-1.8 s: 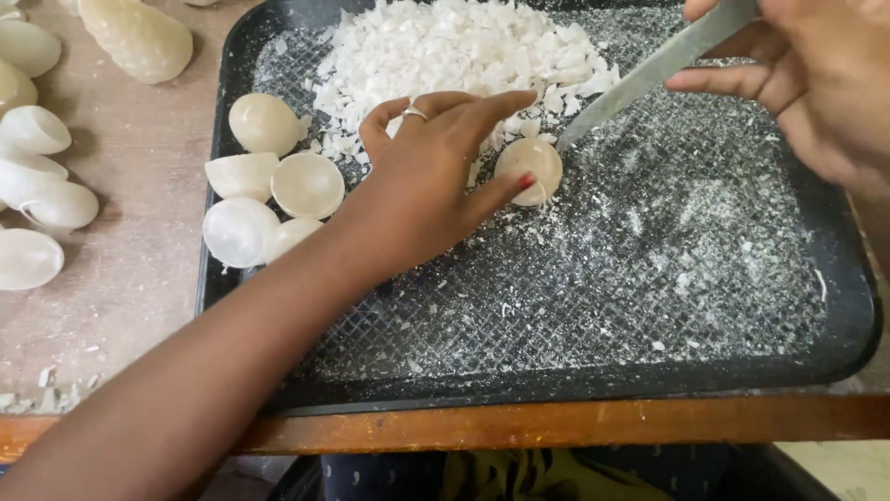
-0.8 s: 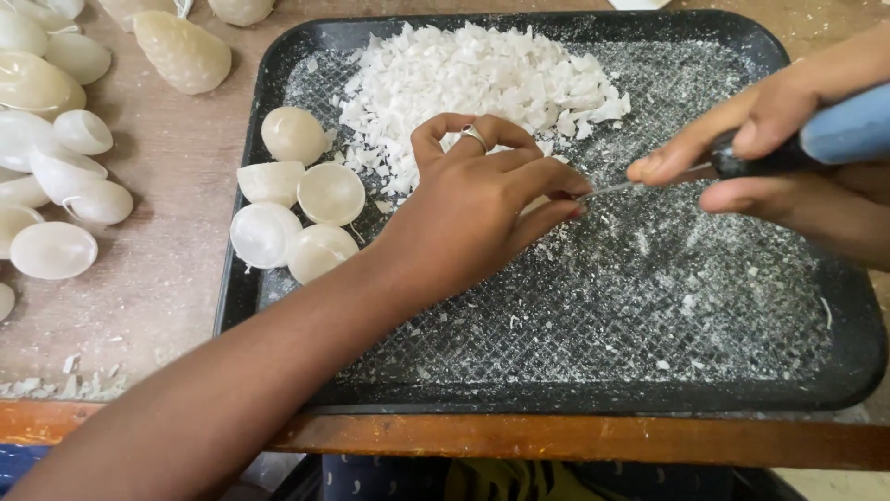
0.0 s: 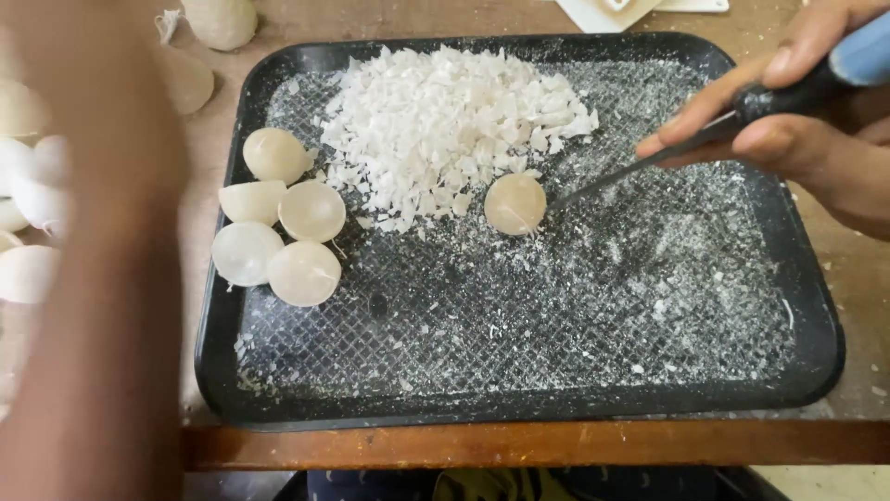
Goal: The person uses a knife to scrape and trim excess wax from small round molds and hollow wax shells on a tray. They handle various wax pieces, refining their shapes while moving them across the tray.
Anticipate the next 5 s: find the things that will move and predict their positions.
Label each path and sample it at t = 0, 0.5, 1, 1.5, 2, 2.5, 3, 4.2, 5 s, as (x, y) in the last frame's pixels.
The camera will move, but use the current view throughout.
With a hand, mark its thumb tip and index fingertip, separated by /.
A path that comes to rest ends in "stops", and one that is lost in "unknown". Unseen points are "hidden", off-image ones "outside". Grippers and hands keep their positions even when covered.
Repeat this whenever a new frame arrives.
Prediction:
knife with blue and black handle: (751, 107) (722, 138) (666, 151) (729, 79) (741, 81) (755, 85) (752, 85) (635, 149) (591, 106)
round cream wax shell: (515, 203) (519, 211) (516, 212) (513, 214) (503, 199) (504, 207) (497, 227) (487, 203) (477, 202)
left hand: (381, 102)/(398, 44) (556, 228)/(552, 195) (543, 213)/(529, 206) (525, 244)/(532, 157) (510, 180)/(496, 161) (523, 235)/(521, 171) (520, 252)/(536, 204) (529, 215)/(512, 201) (517, 211)/(494, 202)
right hand: (736, 138)/(751, 85) (693, 172)/(713, 120) (627, 193)/(639, 152) (697, 104)/(672, 103) (750, 89)/(726, 59) (796, 85)/(761, 103) (775, 82)/(739, 95) (606, 183)/(616, 136) (564, 156)/(563, 109)

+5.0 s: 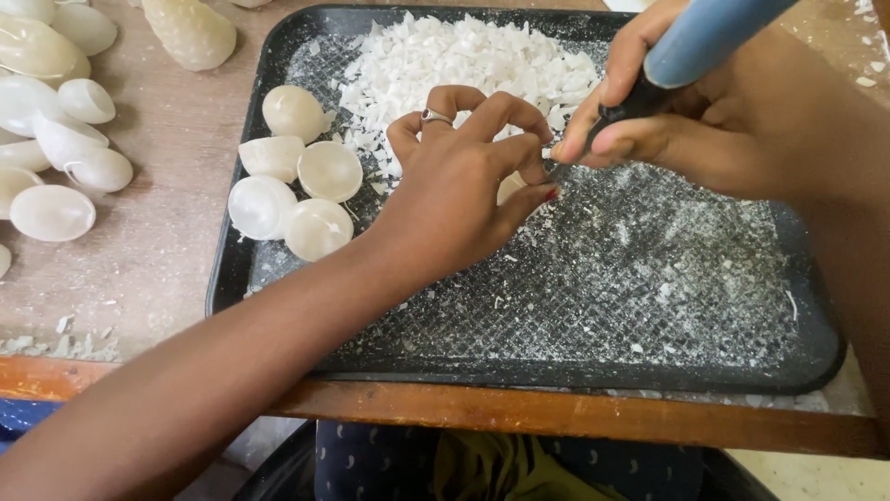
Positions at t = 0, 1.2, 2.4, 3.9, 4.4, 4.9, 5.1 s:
knife with blue and black handle: (642, 95) (641, 86) (698, 88) (640, 87) (722, 128) (748, 54) (751, 53)
round cream wax shell: (510, 188) hidden (536, 183) hidden (514, 189) (489, 187) (503, 210)
left hand: (548, 200)/(526, 190) (559, 189)/(535, 178) outside (558, 194)/(534, 189) (517, 238)/(538, 166) (482, 237)/(528, 166) (489, 258)/(543, 200)
right hand: (608, 145)/(613, 95) (604, 129)/(604, 91) (636, 136)/(649, 92) (598, 127)/(603, 88) (674, 180)/(683, 145) (698, 71)/(716, 53) (708, 81)/(714, 65)

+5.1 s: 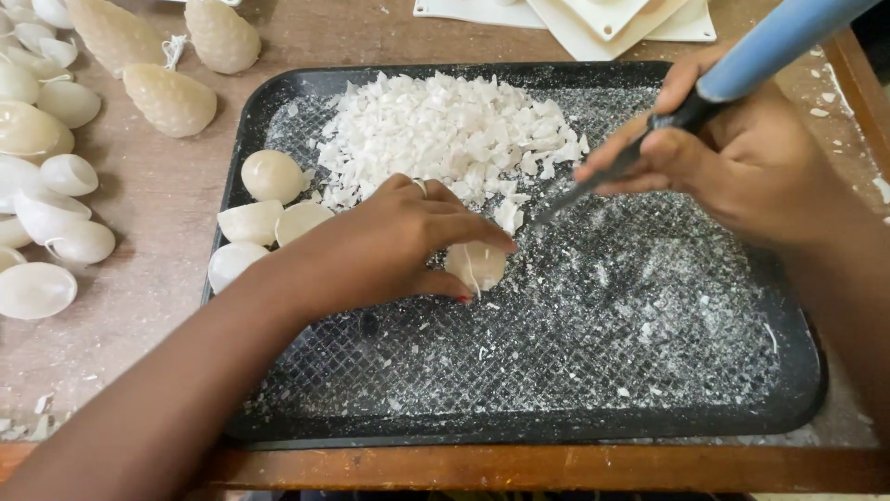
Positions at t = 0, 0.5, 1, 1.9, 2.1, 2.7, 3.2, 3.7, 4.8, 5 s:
knife with blue and black handle: (693, 109) (732, 115) (662, 205) (632, 226) (624, 230) (586, 228) (559, 199) (581, 184) (643, 127) (691, 106)
round cream wax shell: (476, 262) (481, 254) (461, 249) (468, 244) (462, 246) (451, 241) (457, 245) (468, 236) (457, 226) (468, 243)
left hand: (466, 308)/(514, 249) (467, 288)/(508, 230) (503, 280)/(523, 242) (503, 278)/(517, 232) (508, 270)/(509, 236) (495, 265)/(477, 248) (481, 260)/(464, 252) (484, 295)/(505, 203) (448, 260)/(479, 198) (452, 271)/(490, 228)
right hand: (657, 134)/(660, 119) (711, 131)/(693, 112) (613, 239)/(633, 184) (591, 247)/(604, 205) (586, 254)/(594, 214) (541, 260)/(560, 217) (507, 233)/(514, 201) (540, 212)/(547, 181) (603, 123)/(617, 118) (653, 101)/(651, 96)

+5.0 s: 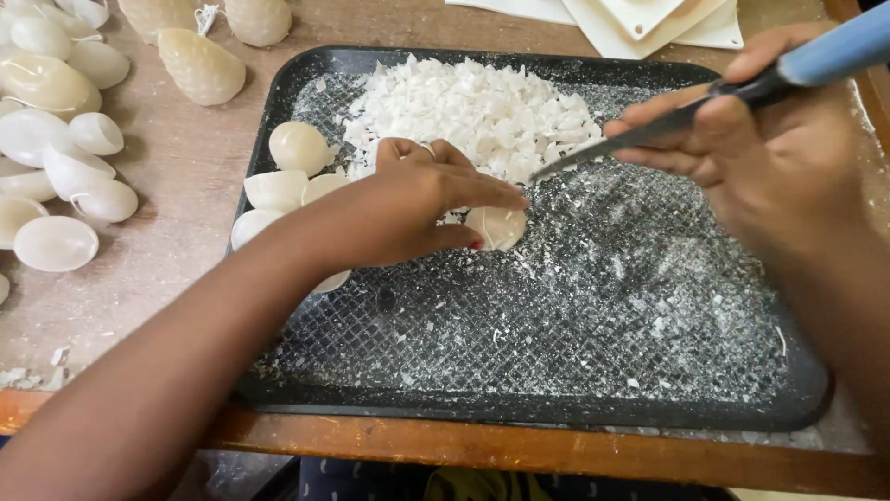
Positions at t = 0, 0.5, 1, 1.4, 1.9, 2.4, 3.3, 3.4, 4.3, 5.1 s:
knife with blue and black handle: (751, 90) (720, 179) (711, 185) (681, 193) (636, 169) (627, 167) (637, 167) (638, 161) (714, 117) (748, 153)
left hand: (477, 252)/(518, 211) (478, 232)/(514, 195) (510, 250)/(538, 210) (534, 243)/(530, 214) (525, 239)/(499, 219) (518, 243)/(498, 226) (499, 264)/(531, 195) (500, 264)/(530, 202) (501, 256)/(539, 201) (498, 247)/(521, 191)
right hand: (711, 84)/(709, 78) (674, 215)/(693, 174) (661, 211)/(692, 165) (629, 216)/(654, 176) (579, 206)/(601, 158) (574, 203)/(597, 161) (580, 204)/(603, 166) (581, 195)/(600, 161) (715, 114)/(673, 125) (714, 165)/(663, 191)

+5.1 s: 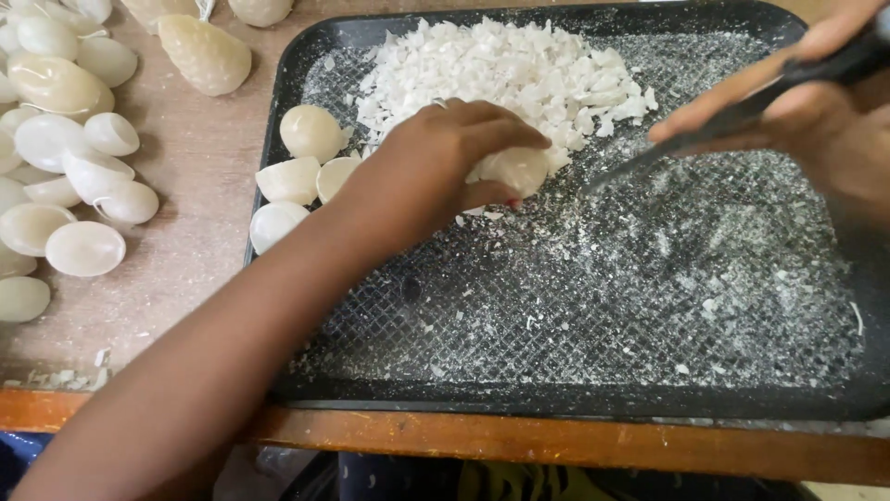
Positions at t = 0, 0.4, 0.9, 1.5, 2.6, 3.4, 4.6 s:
knife with blue and black handle: (807, 77) (823, 94) (775, 131) (702, 117) (785, 80) (849, 54) (810, 121)
round cream wax shell: (515, 171) (528, 195) (524, 191) (511, 186) (548, 185) (529, 192) (531, 196)
left hand: (518, 205)/(541, 142) (518, 226)/(558, 167) (512, 220)/(553, 160) (554, 212)/(542, 182) (524, 232)/(574, 178) (529, 249)/(560, 166) (545, 229)/(569, 173)
right hand: (764, 96)/(703, 132) (763, 143)/(758, 95) (701, 178)/(713, 114) (629, 162)/(652, 106) (722, 114)/(738, 82) (773, 77)/(799, 31) (749, 168)/(776, 109)

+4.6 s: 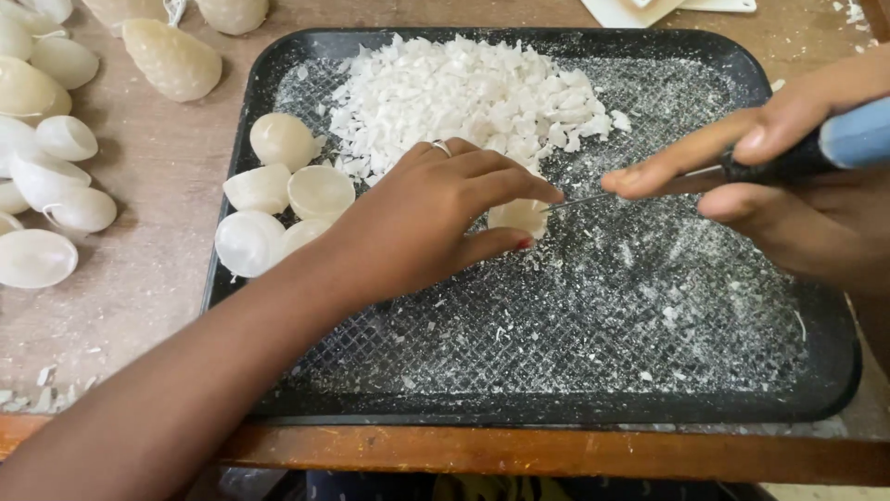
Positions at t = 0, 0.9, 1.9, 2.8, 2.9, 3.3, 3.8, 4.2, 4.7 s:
knife with blue and black handle: (765, 161) (670, 106) (708, 111) (848, 12) (783, 106) (608, 263) (592, 296) (599, 287) (600, 285)
round cream wax shell: (517, 220) (508, 223) (514, 215) (486, 155) (483, 148) (468, 117) stops
left hand: (529, 250)/(551, 198) (546, 214)/(534, 195) (546, 221)/(529, 190) (502, 201)/(509, 156) (514, 202)/(529, 148) (605, 323)/(616, 288) (574, 265)/(618, 242) (577, 258)/(616, 233) (560, 245)/(542, 216)
right hand: (714, 200)/(736, 150) (618, 145)/(622, 123) (647, 153)/(666, 105) (770, 55)/(793, 19) (736, 113)/(734, 76) (667, 258)/(614, 239) (628, 330)/(627, 301) (646, 306)/(618, 269) (637, 312)/(603, 267)

